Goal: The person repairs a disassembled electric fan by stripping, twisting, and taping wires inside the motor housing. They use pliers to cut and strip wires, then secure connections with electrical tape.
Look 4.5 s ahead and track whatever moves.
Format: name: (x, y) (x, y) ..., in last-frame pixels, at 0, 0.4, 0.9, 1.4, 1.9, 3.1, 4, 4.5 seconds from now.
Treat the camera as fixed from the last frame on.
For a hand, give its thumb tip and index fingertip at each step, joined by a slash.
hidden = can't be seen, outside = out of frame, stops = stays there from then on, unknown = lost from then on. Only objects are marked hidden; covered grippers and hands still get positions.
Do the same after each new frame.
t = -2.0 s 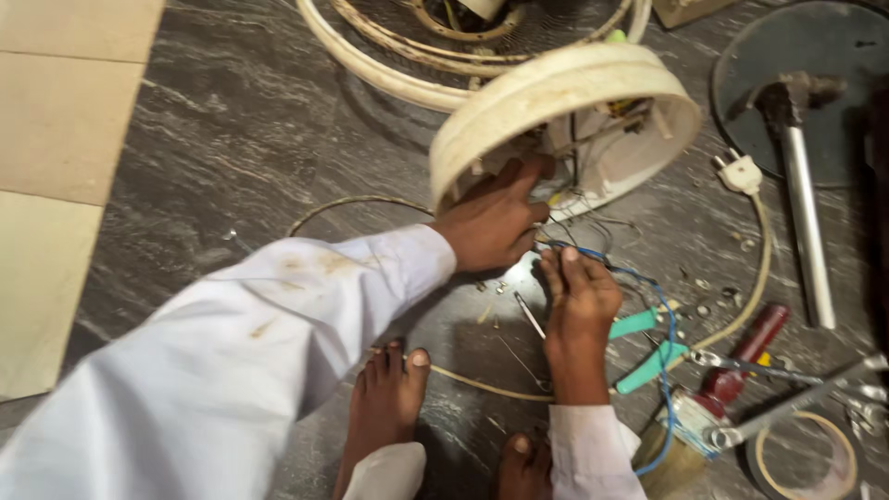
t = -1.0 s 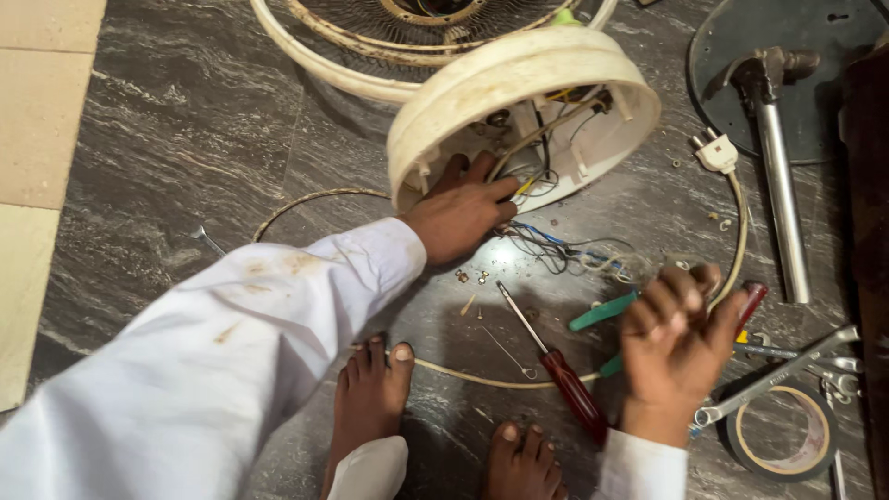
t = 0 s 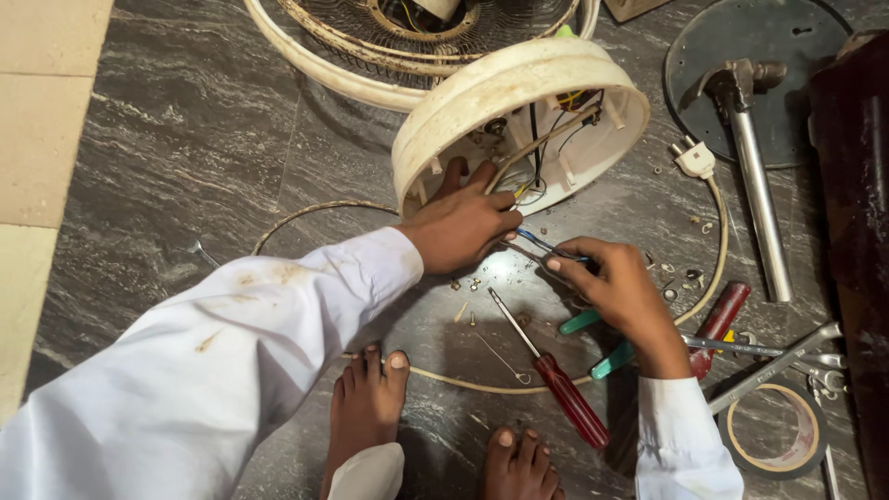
bundle of blue and black wires: (545, 246) (556, 243) (562, 262) (566, 257) (576, 245) (553, 227) (538, 230) (558, 216)
left hand: (503, 238)/(506, 228) (508, 235)/(515, 216) (549, 247)/(530, 243) (546, 262)/(532, 253) (555, 241)/(541, 240) (549, 220)/(538, 222) (543, 219)/(542, 216) (541, 223)/(548, 225)
right hand: (554, 264)/(559, 255) (570, 251)/(568, 249) (568, 277)/(578, 251) (588, 260)/(591, 253) (619, 259)/(623, 260) (540, 229)/(534, 242) (520, 259)/(526, 254) (537, 205)/(545, 240)

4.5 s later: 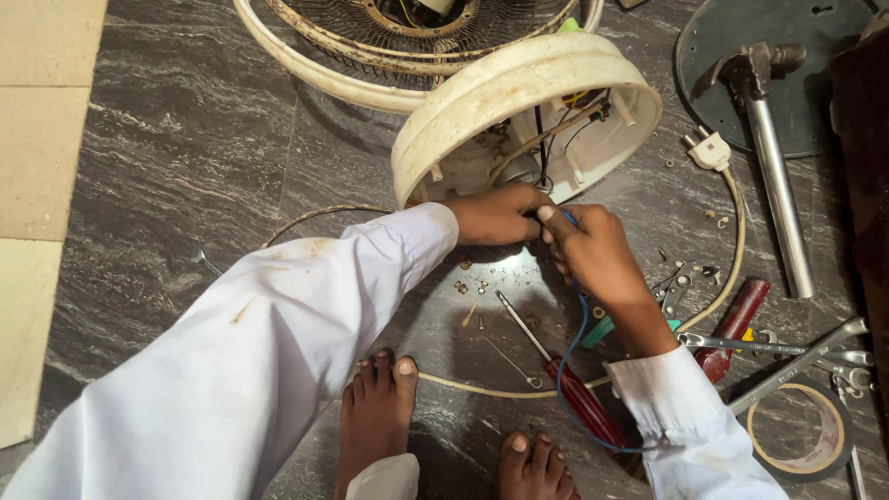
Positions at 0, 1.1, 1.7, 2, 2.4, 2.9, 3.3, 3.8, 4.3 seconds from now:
bundle of blue and black wires: (564, 221) (556, 223) (552, 225) (557, 224) (554, 215) (523, 230) (530, 221) stops
left hand: (546, 228)/(554, 230) (546, 228)/(553, 221) (547, 225)/(555, 219) (552, 223)/(558, 207) (500, 224)/(511, 200) (508, 220)/(526, 209) (534, 234)/(536, 204) (521, 214)/(519, 205) (531, 214)/(525, 203)
right hand: (542, 211)/(551, 246) (654, 221)/(651, 210) (566, 227)/(571, 194) (580, 223)/(572, 202) (585, 244)/(577, 219) (532, 208)/(532, 200) (542, 207)/(543, 194) (547, 199)/(545, 202) (551, 218)/(552, 201)

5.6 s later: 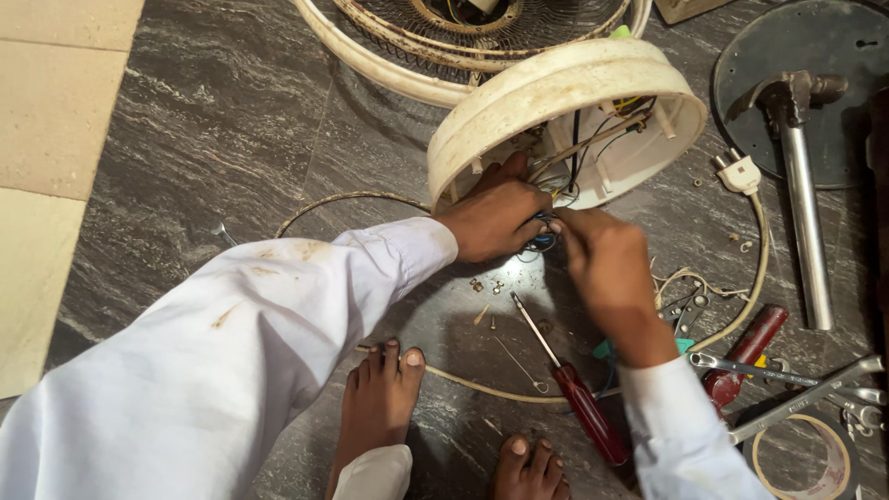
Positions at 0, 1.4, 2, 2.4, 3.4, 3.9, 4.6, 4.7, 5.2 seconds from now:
bundle of blue and black wires: (542, 236) (550, 227) (548, 223) (556, 222) (549, 226) stops
left hand: (539, 228)/(538, 220) (549, 216)/(550, 189) (546, 218)/(556, 199) (545, 218)/(555, 200) (546, 218)/(556, 211) (542, 219)/(548, 216) (542, 222)/(545, 212) (538, 223)/(539, 214) (539, 225)/(545, 220)
right hand: (561, 230)/(558, 214) (567, 215)/(557, 206) (553, 229)/(555, 204) (558, 221)/(560, 200) (555, 243)/(551, 218) (560, 233)/(556, 218) (552, 234)/(565, 209) (549, 234)/(565, 214) (544, 239)/(555, 229)

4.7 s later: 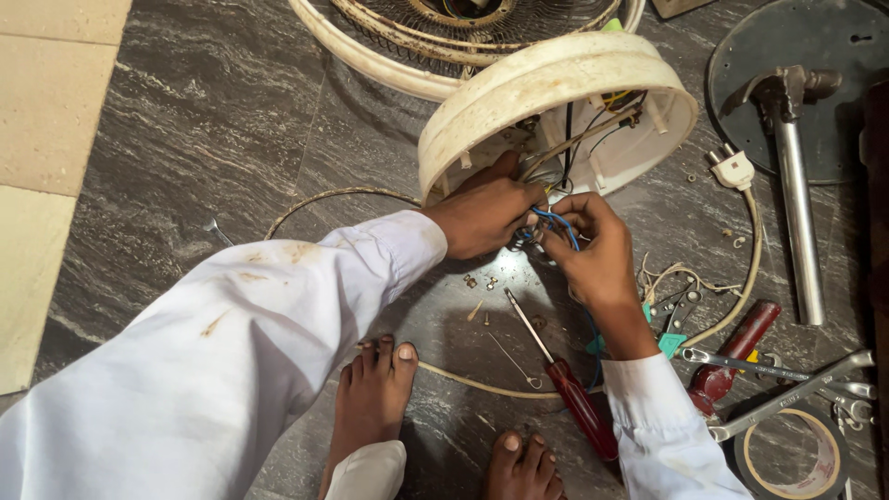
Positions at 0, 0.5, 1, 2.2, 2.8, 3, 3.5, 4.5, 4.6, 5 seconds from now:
left hand: (529, 222)/(531, 214) (530, 225)/(536, 219) (535, 225)/(541, 218) (537, 216)/(547, 204) (535, 217)/(545, 204) (537, 217)/(545, 205) (538, 223)/(542, 211) (538, 225)/(549, 216) (539, 222)/(551, 215) (539, 216)/(555, 210)
right hand: (540, 233)/(556, 214) (536, 238)/(546, 228) (584, 321)/(597, 319) (623, 262)/(673, 227) (553, 360)/(551, 308) (557, 358)/(558, 310) (574, 249)/(569, 237) (538, 234)/(571, 216) (539, 232)/(572, 216) (543, 235)/(570, 207)

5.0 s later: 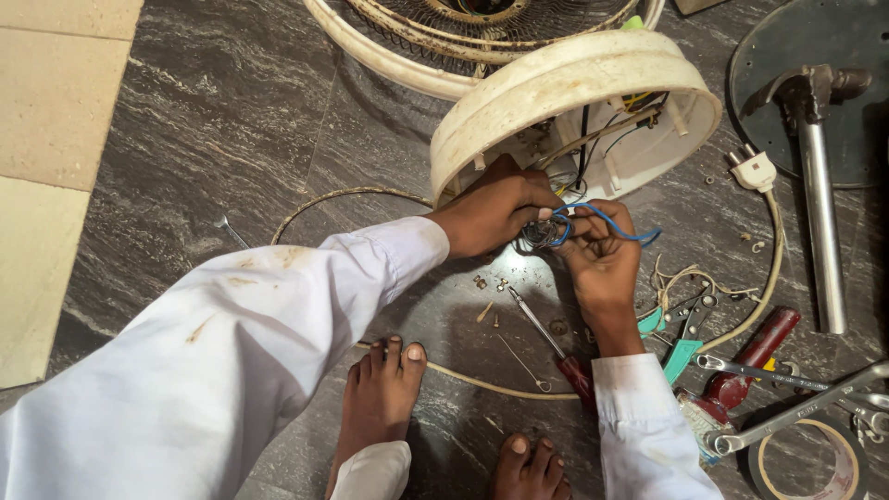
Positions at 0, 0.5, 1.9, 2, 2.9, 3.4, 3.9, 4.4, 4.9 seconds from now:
left hand: (549, 217)/(565, 211) (540, 226)/(543, 206) (550, 211)/(547, 202) (552, 209)/(549, 201) (549, 207)/(543, 197) (546, 207)/(534, 198) (530, 200)/(531, 188) (543, 200)/(547, 199) (545, 194)/(544, 197)
right hand: (552, 236)/(581, 209) (556, 229)/(594, 195) (550, 241)/(572, 227) (550, 238)/(568, 226) (565, 235)/(561, 233) (569, 245)/(564, 230) (546, 244)/(555, 234) (559, 243)/(554, 237) (560, 243)/(562, 235)

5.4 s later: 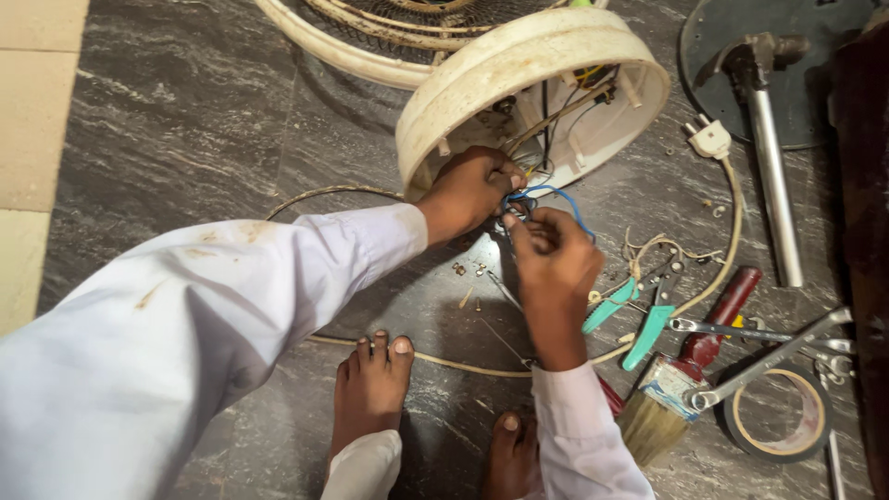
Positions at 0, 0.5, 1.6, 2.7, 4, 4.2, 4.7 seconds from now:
bundle of blue and black wires: (522, 208) (516, 214) (513, 239) (576, 241) (528, 244) (525, 253) (524, 238)
left hand: (517, 178)/(515, 181) (514, 175)/(516, 180) (506, 153)/(522, 141) (644, 264)/(663, 166) (510, 253)/(513, 237) (510, 257)/(510, 240) (493, 220)/(495, 219)
right hand: (516, 222)/(528, 218) (529, 219)/(530, 209) (531, 245)/(530, 246) (532, 248)/(523, 250) (546, 254)/(542, 272) (551, 275)/(550, 287) (559, 251)/(562, 270)

